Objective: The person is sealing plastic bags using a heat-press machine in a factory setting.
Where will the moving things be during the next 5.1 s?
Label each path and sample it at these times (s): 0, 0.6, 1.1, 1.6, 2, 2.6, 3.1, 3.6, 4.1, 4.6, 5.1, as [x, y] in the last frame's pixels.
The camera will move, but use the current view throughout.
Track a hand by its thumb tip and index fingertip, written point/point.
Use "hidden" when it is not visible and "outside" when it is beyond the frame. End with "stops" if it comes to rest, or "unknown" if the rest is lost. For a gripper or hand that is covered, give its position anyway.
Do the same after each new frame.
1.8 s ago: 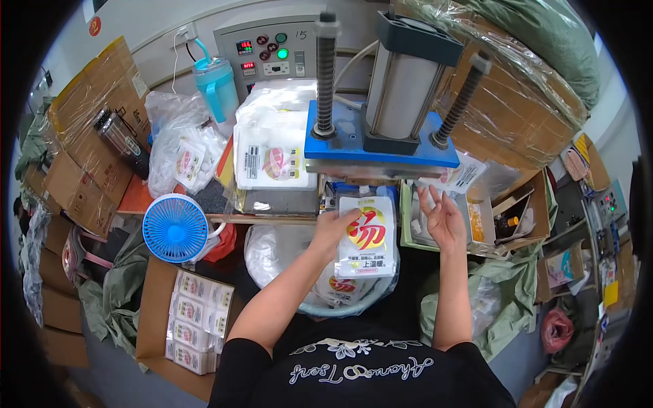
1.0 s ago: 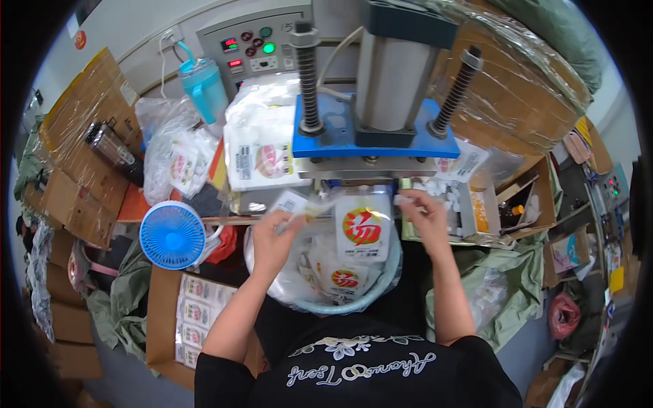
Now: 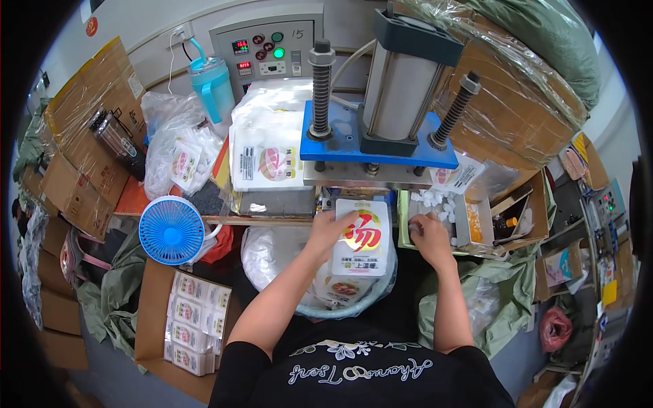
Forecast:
printed plastic pouch: [360, 238] [342, 288] [342, 288] [342, 288] [342, 288] [342, 288] hidden hidden hidden hidden hidden
printed plastic pouch: [270, 163] [286, 203] [341, 265] [363, 237] [323, 279] [323, 279] [323, 279] [323, 279] [323, 279] [323, 279] hidden
printed plastic pouch: hidden [273, 164] [273, 164] [273, 164] [267, 165] [319, 225] [351, 264] [352, 258] [358, 236] [362, 231] [362, 231]
printed plastic pouch: hidden hidden hidden hidden hidden [271, 167] [271, 167] [271, 167] [271, 167] [296, 208] [348, 260]
small white plastic spout: hidden hidden hidden hidden hidden [398, 217] [364, 232] [368, 222] hidden hidden hidden
small white plastic spout: hidden hidden hidden hidden hidden hidden hidden hidden hidden [401, 210] [342, 226]
left hand: [356, 211]/[357, 218] [289, 223]/[285, 215] [333, 262]/[329, 263] [358, 213]/[359, 217] [306, 192]/[291, 171] [323, 244]/[324, 236] [342, 258]/[342, 256] [345, 245]/[344, 249] [345, 218]/[342, 215] [299, 225]/[297, 224] [339, 263]/[335, 263]
right hand: [415, 228]/[414, 221] [421, 217]/[421, 208] [362, 252]/[356, 243] [426, 203]/[434, 185] [423, 204]/[425, 197] [411, 209]/[408, 205] [370, 229]/[369, 225] [375, 215]/[370, 208] [434, 204]/[422, 197] [407, 214]/[403, 206] [365, 244]/[360, 235]

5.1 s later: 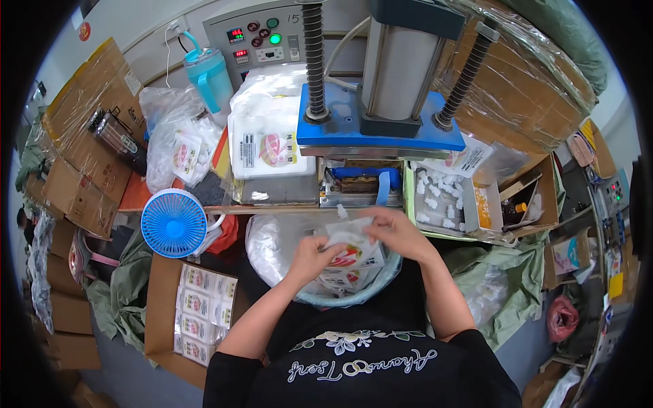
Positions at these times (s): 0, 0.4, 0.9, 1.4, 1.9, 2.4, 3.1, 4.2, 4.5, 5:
printed plastic pouch: [350, 248] [366, 226] [356, 266] [356, 266] [356, 266] [356, 266] hidden hidden hidden hidden
printed plastic pouch: [270, 151] [270, 151] [274, 178] [339, 242] [369, 228] [366, 214] [366, 214] hidden hidden hidden
printed plastic pouch: hidden hidden hidden [269, 154] [269, 154] [270, 165] [338, 245] [358, 248] stops
small white plastic spout: hidden hidden [426, 190] [340, 219] [367, 179] hidden hidden hidden hidden hidden
left hand: [341, 250]/[337, 250] [356, 195]/[360, 205] [284, 212]/[282, 197] [332, 244]/[331, 246] [355, 200]/[359, 206] [304, 193]/[287, 163] [332, 252]/[330, 252] [482, 266]/[476, 255] unknown
right hand: [366, 231]/[361, 221] [432, 186]/[424, 173] [434, 188]/[425, 187] [365, 219]/[362, 214] [423, 213]/[426, 201] [425, 206]/[424, 198] [363, 234]/[359, 227] [315, 317]/[309, 314] [287, 314]/[282, 312] [243, 328]/[238, 327]

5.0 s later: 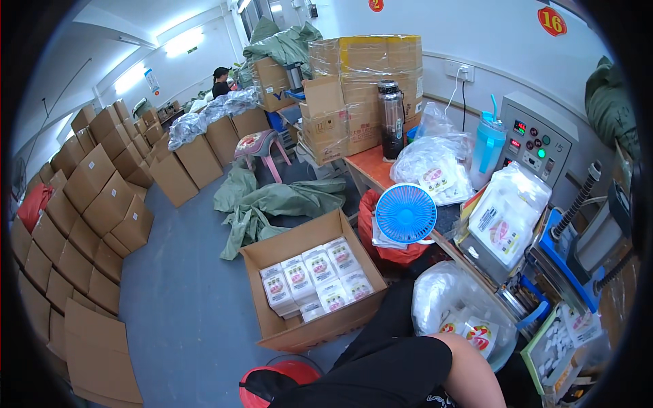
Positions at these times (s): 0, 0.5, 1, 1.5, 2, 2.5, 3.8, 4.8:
clear plastic bin liner: [459, 308] [459, 308] [459, 308] [459, 308] [485, 318] [507, 317] [488, 326] [480, 330]
right hand: [368, 317]/[364, 313] [357, 319]/[353, 315] [443, 350]/[445, 334] [429, 354]/[430, 347] [477, 342]/[480, 336] [487, 334]/[497, 329] [466, 352]/[469, 349] [432, 330]/[433, 325]

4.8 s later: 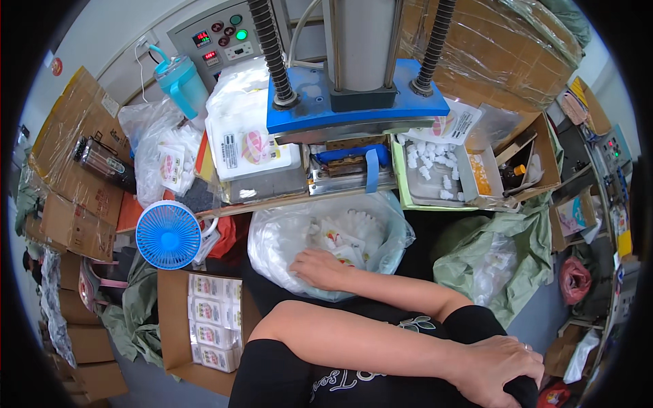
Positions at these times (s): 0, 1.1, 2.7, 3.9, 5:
printed plastic pouch: [252, 148] [247, 149] [356, 209] [358, 252] [358, 252]
printed plastic pouch: hidden hidden [249, 144] [326, 217] [355, 198]
left hand: outside/[530, 393] [280, 171]/[264, 147] [346, 194]/[349, 203] [333, 227]/[333, 227] [289, 170]/[269, 154]
right hand: [304, 274]/[298, 270] [418, 173]/[417, 160] [412, 162]/[413, 145] [358, 194]/[352, 185] [420, 157]/[418, 154]

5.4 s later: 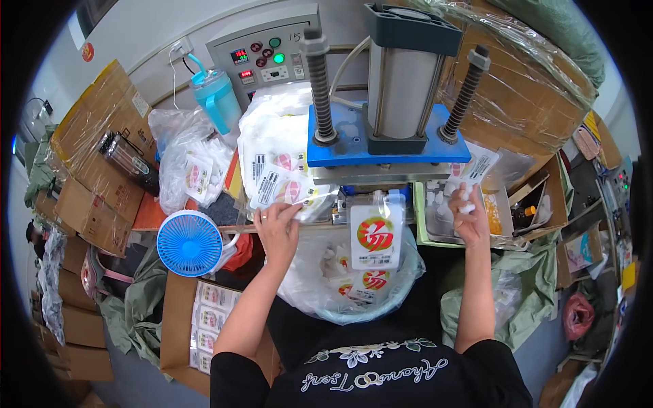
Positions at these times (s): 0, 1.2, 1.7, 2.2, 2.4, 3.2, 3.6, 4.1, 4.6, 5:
printed plastic pouch: [291, 192] [364, 267] [367, 273] [370, 243] [348, 297] [348, 297] [348, 297] [348, 297] hidden hidden
printed plastic pouch: hidden [279, 171] [279, 171] [279, 171] [279, 171] [356, 265] [369, 248] [371, 235] [371, 235] hidden
printed plastic pouch: hidden hidden hidden hidden hidden [279, 169] [279, 169] [277, 171] [314, 222] [355, 265]
handful of white plastic spouts: [466, 199] [410, 233] [402, 230] [448, 204] [445, 204] [389, 237] [422, 213] [433, 205] [413, 210] [387, 246]
left hand: [298, 220]/[295, 206] [354, 257]/[353, 257] [360, 258]/[355, 262] [364, 217]/[366, 221] [323, 197]/[314, 187] [350, 261]/[348, 259] [368, 230]/[367, 235] [315, 190]/[301, 177] [326, 235]/[322, 234] [349, 262]/[347, 262]
right hand: [474, 188]/[462, 185] [393, 236]/[389, 237] [386, 238]/[379, 232] [452, 189]/[441, 183] [450, 187]/[440, 182] [370, 240]/[366, 236] [412, 205]/[408, 197] [439, 197]/[430, 192] [402, 211]/[398, 204] [374, 248]/[368, 240]

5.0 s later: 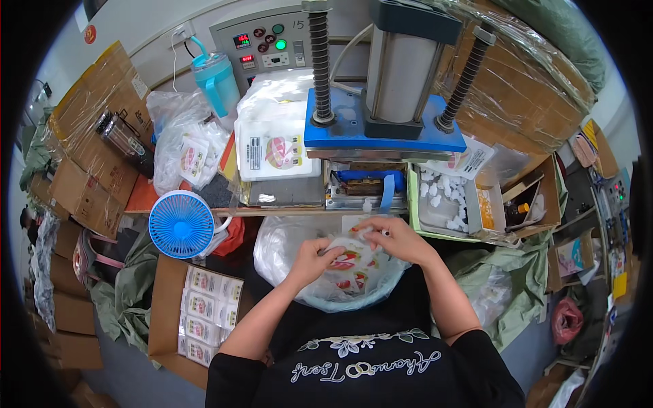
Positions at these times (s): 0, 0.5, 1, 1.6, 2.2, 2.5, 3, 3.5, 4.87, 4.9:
printed plastic pouch: [347, 252] [368, 225] [358, 275] [358, 275] [358, 275] [358, 275] [358, 275] hidden hidden hidden
printed plastic pouch: [276, 154] [276, 154] [279, 183] [343, 237] [366, 225] [364, 219] stops
printed plastic pouch: hidden hidden hidden [274, 155] [274, 155] [274, 155] [297, 207] [352, 251] [366, 218] [366, 218]
printed plastic pouch: hidden hidden hidden hidden hidden hidden [273, 154] [273, 154] [279, 168] [285, 178]
handful of white plastic spouts: [380, 234] [432, 193] [431, 192] [373, 218] [433, 185] [428, 189] [402, 197] [355, 208] hidden hidden
left hand: [340, 249]/[338, 250] [356, 198]/[358, 202] [294, 213]/[288, 196] [345, 243]/[342, 244] [362, 200]/[364, 206] [322, 176]/[313, 172] [307, 216]/[307, 213] [346, 243]/[345, 247] [302, 206]/[294, 177] [302, 217]/[298, 188]
right hand: [366, 235]/[361, 227] [439, 188]/[431, 182] [429, 191]/[426, 187] [370, 223]/[372, 219] [444, 180]/[434, 173] [439, 185]/[429, 180] [408, 193]/[404, 188] [368, 221]/[366, 219] [424, 197]/[426, 187] [426, 197]/[428, 187]

